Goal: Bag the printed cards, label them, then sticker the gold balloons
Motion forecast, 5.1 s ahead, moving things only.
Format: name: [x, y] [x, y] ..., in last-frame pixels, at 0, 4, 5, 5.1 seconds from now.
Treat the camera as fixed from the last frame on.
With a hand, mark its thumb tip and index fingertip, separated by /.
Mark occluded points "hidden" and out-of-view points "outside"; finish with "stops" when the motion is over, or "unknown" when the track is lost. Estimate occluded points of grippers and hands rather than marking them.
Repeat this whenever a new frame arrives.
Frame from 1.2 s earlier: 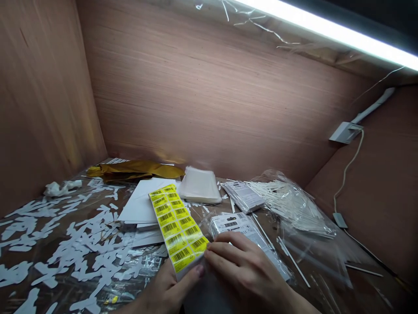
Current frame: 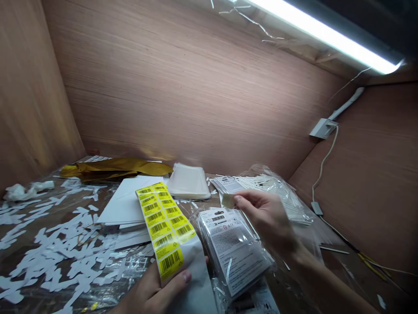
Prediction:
printed card in clear bag: [229, 186] [238, 215] [238, 232] [238, 232]
left hand: [191, 268]/[199, 255] [191, 272]/[195, 252] [185, 294]/[187, 302] [183, 299]/[187, 306]
right hand: [234, 204]/[227, 208] [267, 237]/[243, 221] [178, 291]/[172, 290] [179, 289]/[172, 289]

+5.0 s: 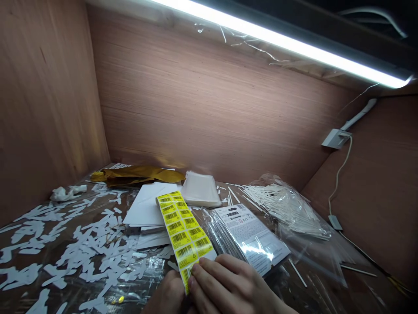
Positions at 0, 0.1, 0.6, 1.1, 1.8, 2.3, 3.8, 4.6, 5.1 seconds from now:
left hand: [201, 294]/[203, 303] [201, 298]/[203, 307] [194, 295]/[201, 303] [195, 292]/[203, 305] [197, 293]/[202, 305] [201, 292]/[203, 302] [204, 291]/[212, 294] [200, 284]/[187, 311] [199, 290]/outside
right hand: [199, 285]/[193, 285] [201, 283]/[193, 285] [197, 282]/[196, 287] [194, 283]/[196, 290] [195, 282]/[201, 293] [195, 282]/[203, 295] [195, 281]/[199, 293] [210, 265]/[203, 269] [203, 282]/[197, 288]

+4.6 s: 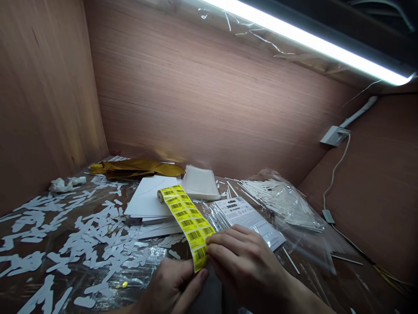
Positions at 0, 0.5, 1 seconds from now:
left hand: [201, 271]/[189, 295] [201, 275]/[203, 297] [197, 282]/[199, 301]
right hand: [211, 253]/[205, 256] [206, 268]/[199, 273] [204, 278]/[196, 269]

